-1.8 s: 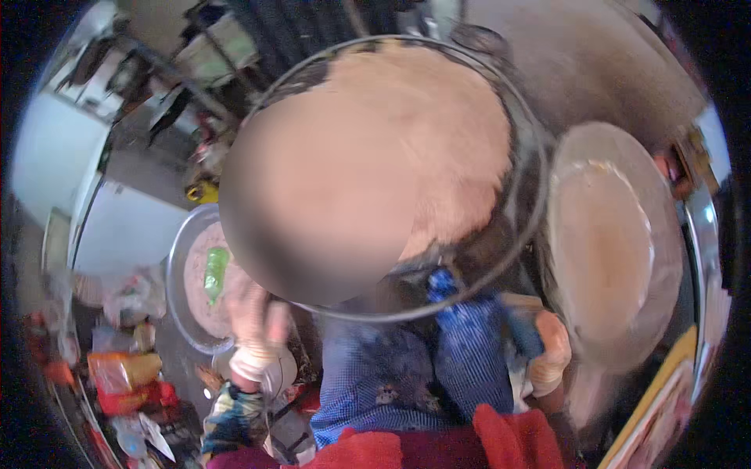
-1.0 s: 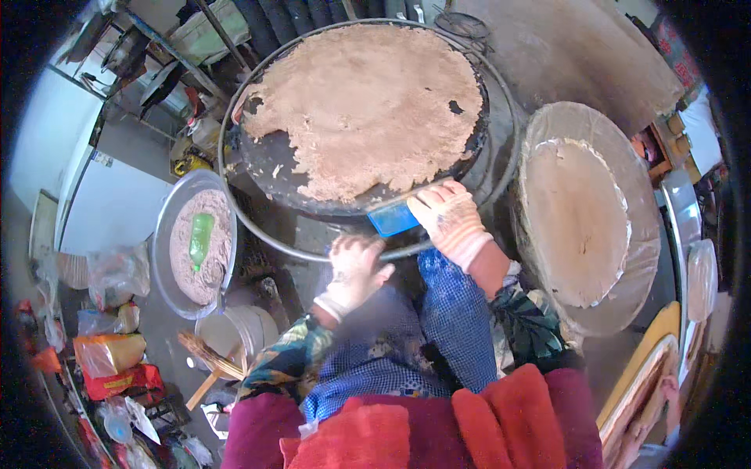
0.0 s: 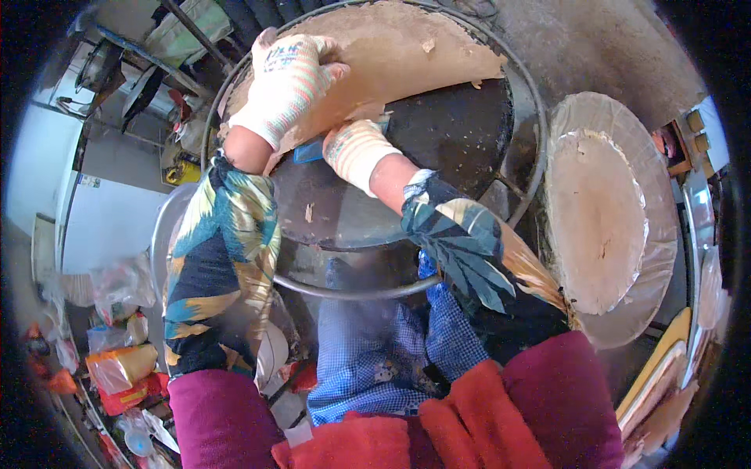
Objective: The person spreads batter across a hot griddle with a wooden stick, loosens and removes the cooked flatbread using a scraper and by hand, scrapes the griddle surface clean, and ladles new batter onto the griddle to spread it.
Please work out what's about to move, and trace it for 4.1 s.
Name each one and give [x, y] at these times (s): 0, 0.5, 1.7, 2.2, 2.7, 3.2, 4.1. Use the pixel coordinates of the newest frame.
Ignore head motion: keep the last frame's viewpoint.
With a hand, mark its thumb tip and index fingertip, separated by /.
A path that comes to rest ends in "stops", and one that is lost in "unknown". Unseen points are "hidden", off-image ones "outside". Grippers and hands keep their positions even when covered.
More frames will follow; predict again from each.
blue scraper: [315, 150] [384, 90] [540, 353] [581, 364] [578, 379] stops
large cooked flatbread: [370, 61] [364, 44] [407, 123] [386, 111] [369, 123] [364, 137] [307, 161]
round rotating griddle with ring handle: [373, 131] [373, 131] [373, 131] [373, 131] [373, 131] [365, 133] [318, 140]
left hand: [341, 70]/[332, 59] [325, 34]/[321, 24] [406, 214]/[403, 218] [261, 150]/[260, 126] [305, 156]/[302, 137] [358, 252]/[363, 217] [352, 259]/[369, 245]
right hand: [340, 151]/[340, 146] [408, 94]/[406, 88] [529, 376]/[543, 359] [564, 365]/[577, 368] [542, 334]/[553, 322] [494, 256]/[469, 241] [403, 29]/[394, 35]

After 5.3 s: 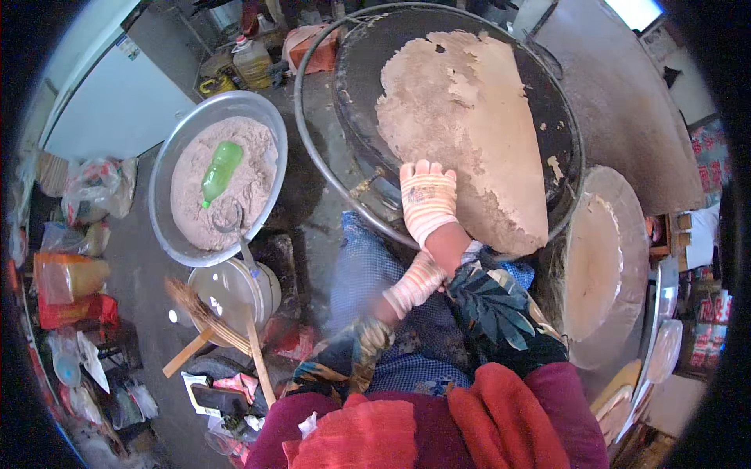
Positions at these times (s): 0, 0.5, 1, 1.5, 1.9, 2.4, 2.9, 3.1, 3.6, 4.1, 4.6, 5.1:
large cooked flatbread: [467, 135] [501, 145] [528, 166] [542, 176] [548, 179] [568, 225] [581, 266] [616, 378] [614, 467] [576, 454] [617, 439] [617, 439]
round rotating griddle with ring handle: [458, 117] [476, 117] stops
left hand: [457, 264]/[458, 250] [381, 170]/[369, 159] [405, 172]/[400, 153] [445, 108]/[436, 88] [489, 133]/[480, 102] [462, 171]/[441, 141] [457, 225]/[482, 218] [555, 261]/[557, 258] [627, 395]/[634, 395] [587, 319]/[583, 304] [367, 219]/[361, 203] [522, 260]/[508, 262]
right hand: [413, 188]/[410, 172] [446, 220]/[461, 191] [485, 229]/[494, 213] [461, 257]/[465, 245] [461, 259]/[464, 249] unknown

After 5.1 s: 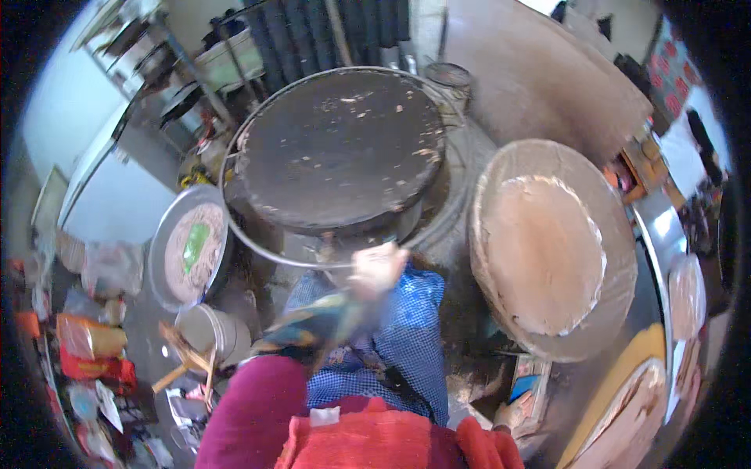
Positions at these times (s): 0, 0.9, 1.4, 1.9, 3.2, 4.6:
blue scraper: [524, 388] [412, 168] [330, 154] [310, 195] [446, 201] hidden
round rotating griddle with ring handle: [343, 150] [323, 154] [337, 156] [329, 152] stops
long wooden spreading stick: hidden [197, 361] hidden hidden hidden [196, 386]
left hand: [407, 259]/[392, 264] [189, 227]/[186, 204] [260, 255]/[256, 257] [242, 230]/[224, 212] [430, 193]/[440, 168] [209, 398]/[206, 392]
right hand: [501, 403]/[530, 391] [413, 168]/[420, 161] [327, 152]/[338, 145] [309, 194]/[324, 187] [448, 230]/[461, 226] [260, 325]/[256, 320]

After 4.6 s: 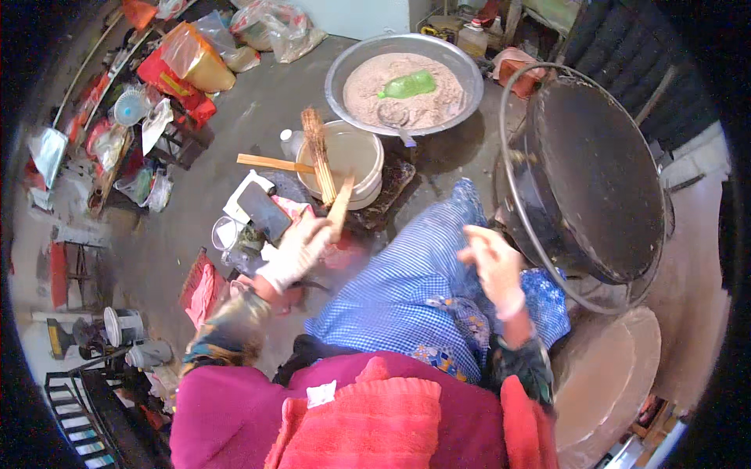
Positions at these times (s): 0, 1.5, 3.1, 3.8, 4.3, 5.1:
long wooden spreading stick: [338, 212] [549, 201] [601, 294] [627, 250] [630, 261] [613, 244]
metal ladle with blue handle: [394, 115] [410, 118] [392, 106] [611, 170] [617, 233] [393, 118]
left hand: [334, 234]/[330, 221] [409, 142]/[411, 145] [363, 114]/[365, 123] [528, 201]/[543, 170] [536, 198]/[564, 204] [360, 141]/[361, 137]
right hand: [477, 246]/[472, 235] [501, 287]/[495, 291] [552, 313]/[546, 313] [580, 284]/[578, 291] [586, 288]/[587, 293] [583, 323]/[580, 331]

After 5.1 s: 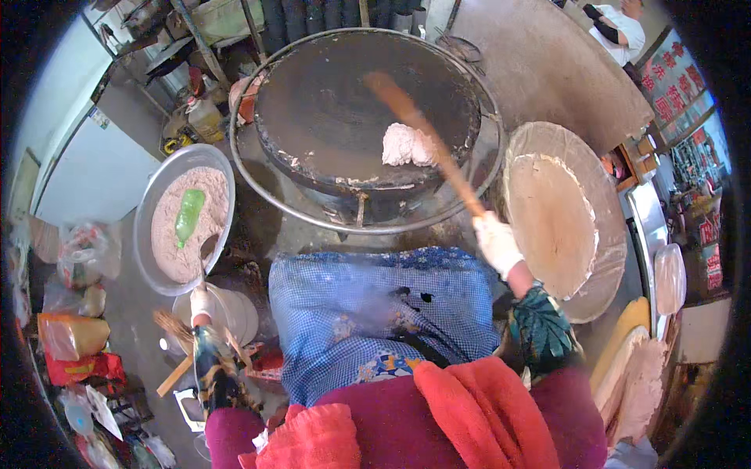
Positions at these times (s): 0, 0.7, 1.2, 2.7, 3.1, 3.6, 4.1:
round rotating griddle with ring handle: [366, 111] [379, 114] [383, 110] [373, 114] [376, 108] [383, 104] [379, 110]
long wooden spreading stick: [428, 143] [416, 146] [443, 148] [431, 136] [398, 152] [433, 138] [427, 145]
left hand: [208, 291]/[207, 286] [399, 249]/[386, 223] [402, 245]/[386, 218] [317, 226]/[304, 206] [383, 247]/[368, 222] [345, 238]/[331, 215] [381, 248]/[370, 225]
right hand: [475, 221]/[483, 225] [446, 201]/[455, 204] [470, 202]/[480, 207] [463, 185]/[474, 187] [447, 201]/[459, 200] [462, 190]/[471, 192] [464, 200]/[474, 205]

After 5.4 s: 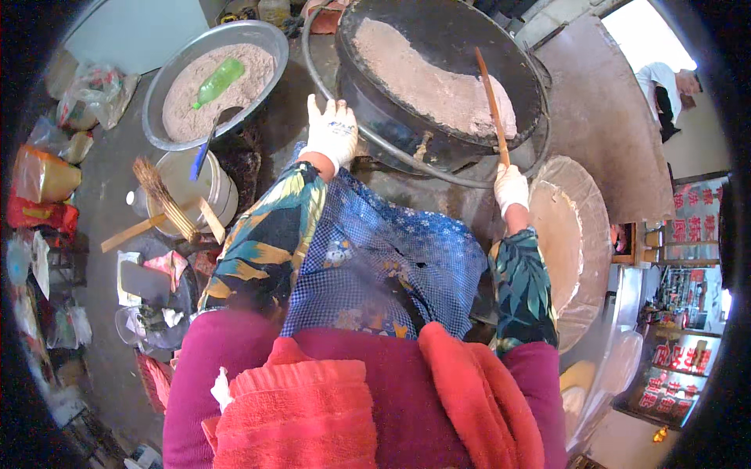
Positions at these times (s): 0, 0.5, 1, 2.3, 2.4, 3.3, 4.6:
round rotating griddle with ring handle: [440, 68] [443, 68] [438, 65] [451, 61] [457, 64] [451, 60] [458, 61]
long wooden spreading stick: [493, 108] [482, 108] [461, 97] [478, 105] [496, 108] [493, 105] [496, 115]
left hand: [347, 127]/[347, 109] [404, 177]/[400, 151] [373, 163]/[368, 134] [369, 161]/[366, 134] [367, 159]/[362, 130] [385, 161]/[379, 136] [418, 184]/[417, 156]

